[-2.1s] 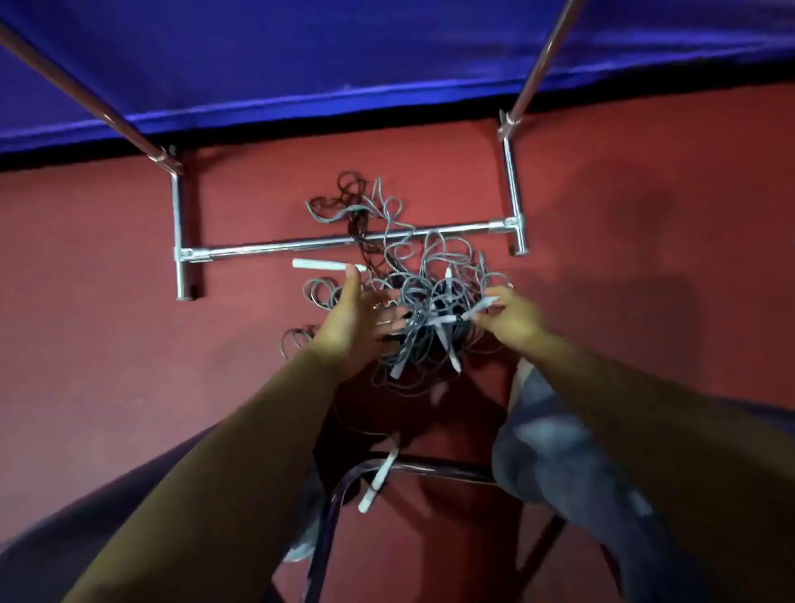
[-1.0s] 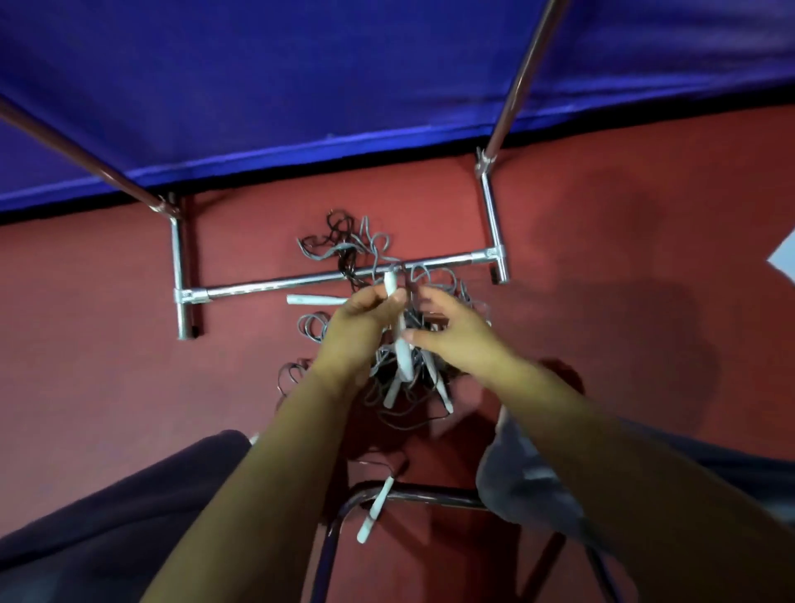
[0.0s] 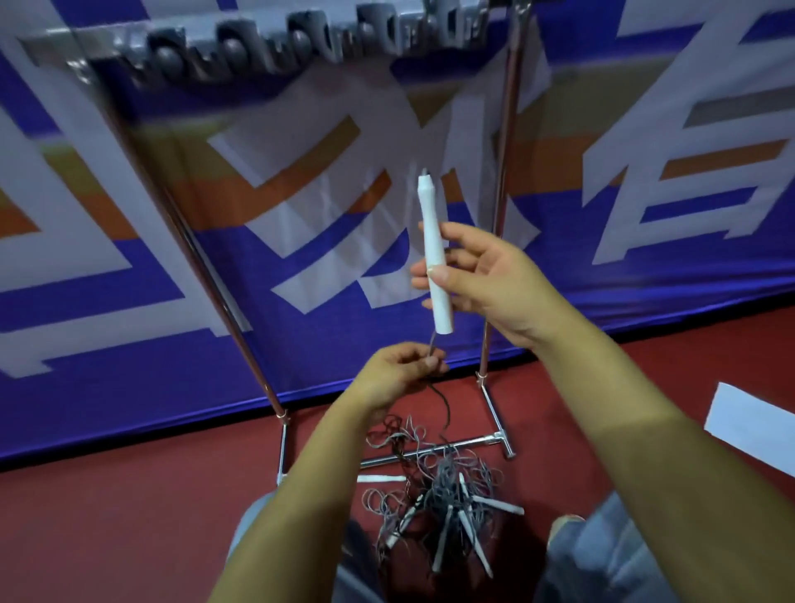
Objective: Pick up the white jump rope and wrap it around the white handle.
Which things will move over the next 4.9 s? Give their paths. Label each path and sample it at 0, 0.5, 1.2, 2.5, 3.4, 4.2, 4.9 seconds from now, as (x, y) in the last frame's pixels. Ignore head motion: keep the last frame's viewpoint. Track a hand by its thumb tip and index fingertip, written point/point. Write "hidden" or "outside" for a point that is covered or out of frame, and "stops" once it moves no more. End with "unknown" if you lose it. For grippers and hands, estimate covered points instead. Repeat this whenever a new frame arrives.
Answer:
jump rope with white handles and grey cord: (435, 256) (425, 288) (476, 292) (481, 293) (490, 231) (512, 245) (446, 190)
left hand: (434, 362)/(442, 356) (375, 192)/(386, 173) (384, 212)/(399, 216) (410, 284)/(419, 264) (392, 251)/(393, 235) (343, 196)/(358, 216) (460, 308)/(454, 322)
right hand: (432, 273)/(428, 230) (415, 303)/(410, 276) (470, 307)/(452, 273) (468, 298)/(462, 277) (482, 240)/(474, 199) (494, 244)/(498, 219) (435, 183)/(433, 158)

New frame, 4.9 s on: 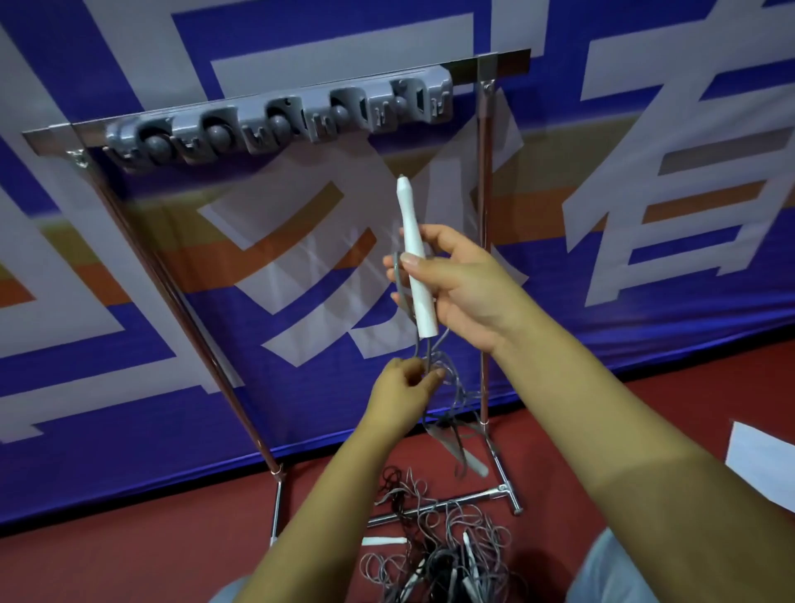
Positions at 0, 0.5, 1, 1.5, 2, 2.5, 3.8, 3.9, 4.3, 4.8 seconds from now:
jump rope with white handles and grey cord: (416, 259) (453, 287) (426, 344) (419, 376) (432, 379) (443, 357) (451, 355) (449, 347) (453, 353) (458, 320)
left hand: (441, 369)/(434, 385) (360, 295)/(374, 318) (381, 234)/(392, 223) (371, 249)/(396, 240) (401, 256)/(421, 311) (429, 247)/(420, 276) (416, 260)/(416, 284) (419, 249)/(419, 275) (416, 298)/(413, 327) (415, 355)/(425, 388)
right hand: (400, 258)/(398, 233) (441, 281)/(439, 259) (418, 338)/(417, 312) (408, 368)/(385, 341) (419, 375)/(391, 342) (415, 361)/(403, 319) (414, 323)/(408, 311) (407, 321)/(408, 315) (416, 313)/(417, 317) (441, 268)/(439, 277)

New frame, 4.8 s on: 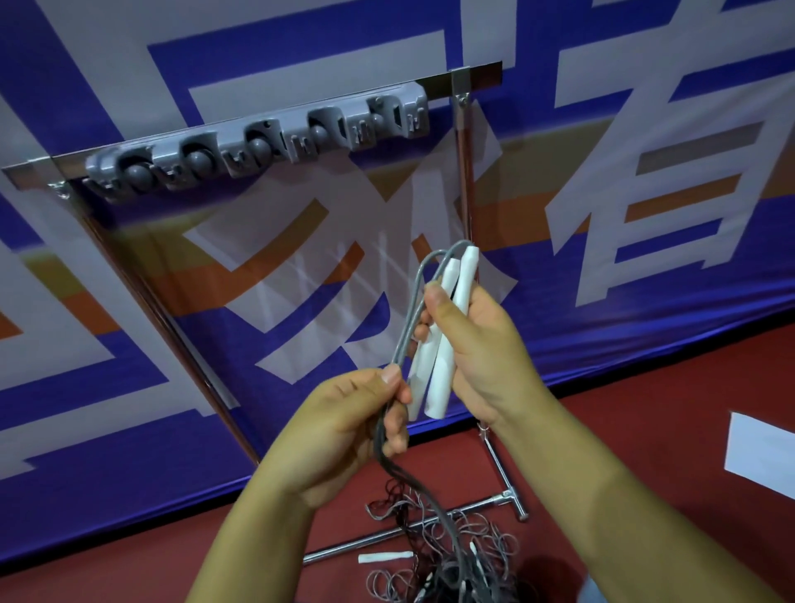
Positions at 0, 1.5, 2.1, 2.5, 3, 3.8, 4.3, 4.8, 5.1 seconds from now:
jump rope with white handles and grey cord: (442, 333) (471, 319) (475, 337) (473, 359) (470, 351) (473, 350) (464, 359) (452, 358) (434, 391)
left hand: (401, 371)/(413, 404) (436, 366)/(442, 384) (443, 418)/(455, 426) (403, 394)/(410, 407) (400, 377)/(395, 400) (447, 410)/(440, 376) (442, 421)/(424, 371) (424, 378)/(418, 362) (434, 396)/(419, 393)
right hand: (423, 283)/(421, 292) (430, 293)/(435, 289) (446, 287)/(450, 288) (429, 326)/(432, 325) (418, 334)/(421, 337) (444, 314)/(444, 313) (436, 331)/(449, 326) (436, 325)/(509, 297) (423, 409)/(411, 350)

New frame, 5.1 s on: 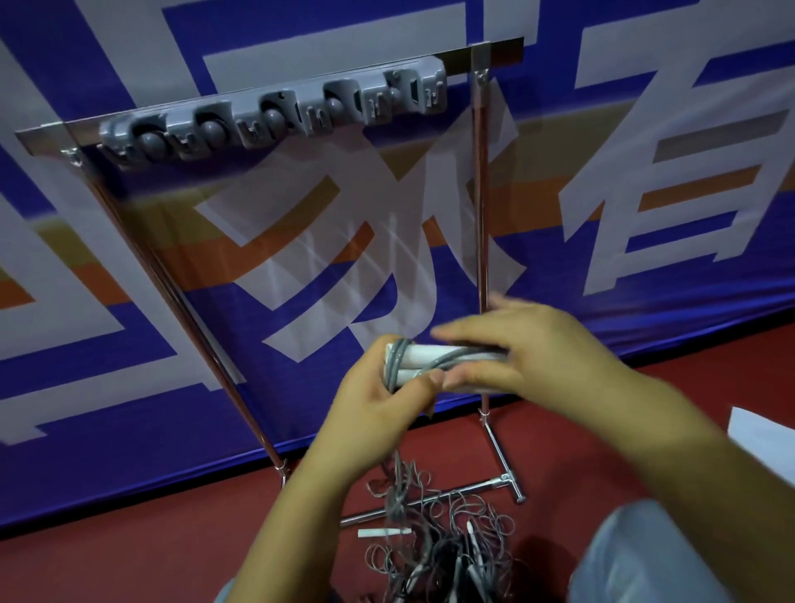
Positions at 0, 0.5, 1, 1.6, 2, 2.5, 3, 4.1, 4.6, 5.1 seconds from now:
jump rope with white handles and grey cord: (447, 364) (455, 384) (463, 409) (456, 376) (455, 374) (453, 390) (447, 406) hidden (490, 443) (478, 377)
left hand: (446, 369)/(432, 366) (444, 372)/(434, 352) (452, 395)/(434, 367) (435, 349)/(406, 307) (401, 331)/(399, 358) (401, 341)/(426, 314) (401, 358)/(415, 310) unknown
right hand: (437, 379)/(424, 325) (437, 372)/(417, 338) (444, 397)/(430, 410) (438, 364)/(428, 370) (443, 350)/(428, 373) (442, 361)/(409, 380) (439, 379)/(399, 404) unknown

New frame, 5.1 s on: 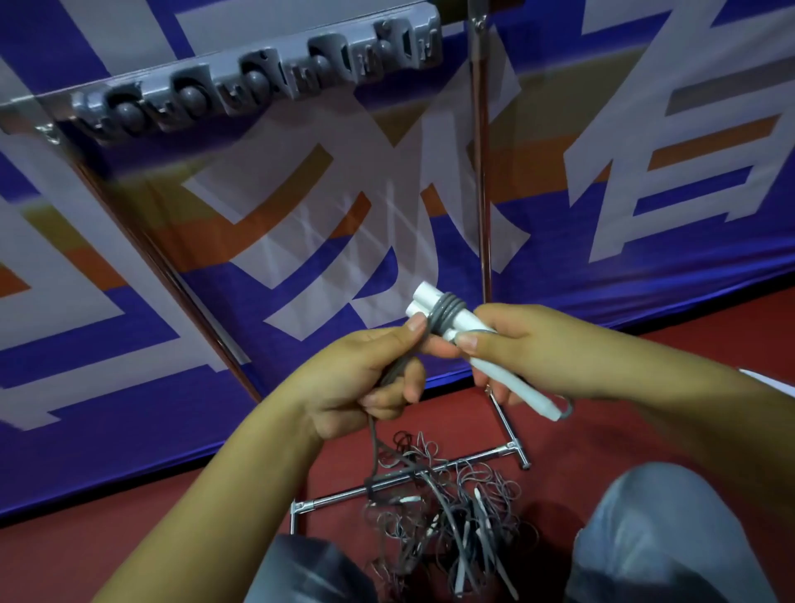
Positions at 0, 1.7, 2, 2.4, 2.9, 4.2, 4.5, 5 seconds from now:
jump rope with white handles and grey cord: (481, 346) (489, 445) (470, 374) (477, 359) (476, 355) (452, 378) (465, 393) (445, 351)
left hand: (421, 318)/(459, 357) (417, 387)/(400, 377) (418, 358)/(397, 371) (415, 347)/(432, 401) (434, 387)/(436, 395) (404, 372)/(428, 322) (437, 388)/(457, 335) (433, 335)/(421, 320)
right hand: (449, 334)/(458, 351) (444, 436)/(474, 458) (433, 352)/(446, 383) (457, 335)/(446, 364) (454, 341)/(445, 352) (435, 347)/(394, 394) (426, 366)/(389, 416) (446, 318)/(459, 349)

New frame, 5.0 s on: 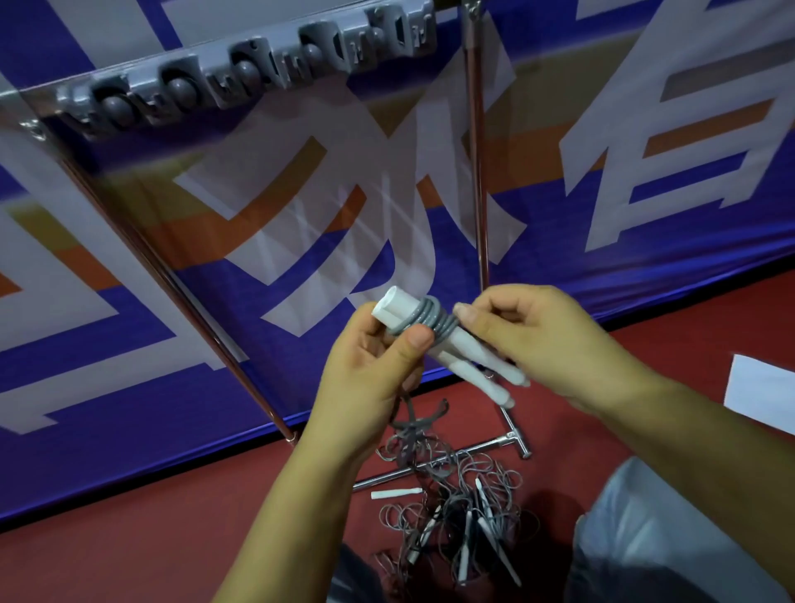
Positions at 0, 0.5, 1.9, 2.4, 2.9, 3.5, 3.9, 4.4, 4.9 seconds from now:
jump rope with white handles and grey cord: (447, 341) (442, 325) (475, 355) (489, 481) (501, 442) (472, 325) (476, 300) (478, 269) (453, 264)
left hand: (435, 325)/(421, 310) (416, 298)/(411, 293) (423, 401)/(440, 395) (452, 423)/(454, 412) (413, 354)/(416, 351) (434, 361)/(428, 376) (431, 342)/(457, 333) (412, 425)/(413, 420) (434, 373)/(448, 332)
right hand: (447, 308)/(461, 338) (446, 339)/(453, 329) (498, 363)/(492, 359) (501, 449)/(488, 446) (490, 416)/(490, 417) (481, 313)/(457, 289) (497, 298)/(478, 258) (501, 266)/(487, 230) (471, 259)/(455, 228)

